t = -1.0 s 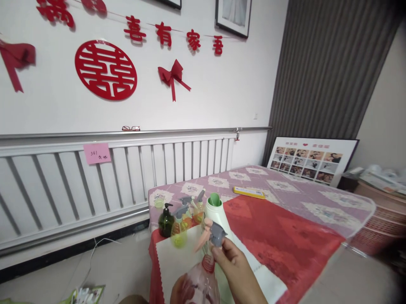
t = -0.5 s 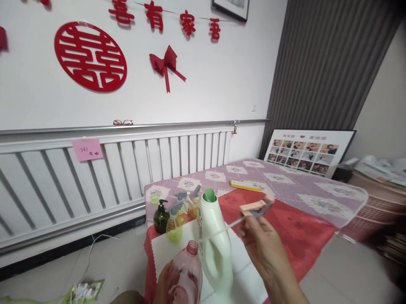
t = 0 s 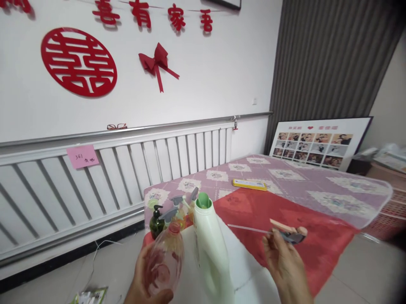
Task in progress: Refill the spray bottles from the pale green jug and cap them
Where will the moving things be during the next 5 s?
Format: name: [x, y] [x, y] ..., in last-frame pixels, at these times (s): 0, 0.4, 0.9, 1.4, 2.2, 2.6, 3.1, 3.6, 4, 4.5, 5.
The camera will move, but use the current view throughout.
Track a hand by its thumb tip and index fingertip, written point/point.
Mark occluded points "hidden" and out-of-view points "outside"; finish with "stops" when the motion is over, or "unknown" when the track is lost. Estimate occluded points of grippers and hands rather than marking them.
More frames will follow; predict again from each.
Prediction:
clear pink spray bottle: hidden [168, 222] [172, 206] [176, 203] [179, 200] [180, 197] [181, 195] stops
grey and peach trigger spray head with tube: [289, 234] [272, 251] stops
right hand: [274, 231]/[277, 232] [262, 244]/[264, 243] [261, 244]/[259, 240] [258, 244]/[256, 241] [258, 242]/[257, 241] stops

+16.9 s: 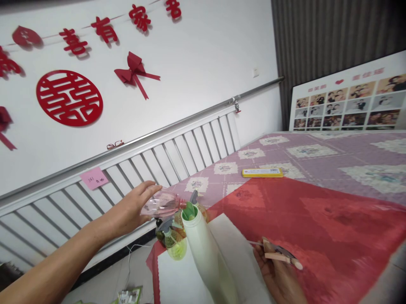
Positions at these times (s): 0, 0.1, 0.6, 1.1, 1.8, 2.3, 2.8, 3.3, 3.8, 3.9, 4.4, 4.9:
clear pink spray bottle: [162, 204] [162, 204] [162, 204] [163, 203] [163, 203] [163, 203] [164, 202] [167, 201] [171, 198] [172, 198] [161, 201] [161, 240]
grey and peach trigger spray head with tube: hidden [283, 253] [283, 253] [283, 253] [284, 253] [284, 254] [285, 254] [285, 254] [284, 254] [284, 254] [290, 258] [341, 297]
left hand: [148, 212]/[163, 187] [149, 212]/[163, 187] [151, 212]/[164, 186] [150, 211]/[164, 186] [148, 210]/[165, 186] [147, 210]/[166, 185] [145, 208]/[166, 184] [146, 205]/[171, 184] [146, 194]/[179, 185] [147, 195]/[180, 186] [145, 212]/[160, 186] unknown

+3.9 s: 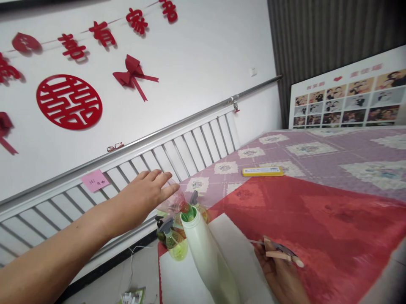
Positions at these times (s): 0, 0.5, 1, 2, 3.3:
clear pink spray bottle: [171, 199] [160, 203] [161, 241] outside outside
grey and peach trigger spray head with tube: [284, 253] [290, 256] [340, 294] [184, 286] [166, 292]
left hand: [146, 196]/[178, 187] [145, 213]/[159, 187] unknown
right hand: [266, 241]/[265, 241] [272, 245]/[272, 244] [308, 268]/[309, 270] [171, 255]/[178, 252] [140, 296]/[149, 273]

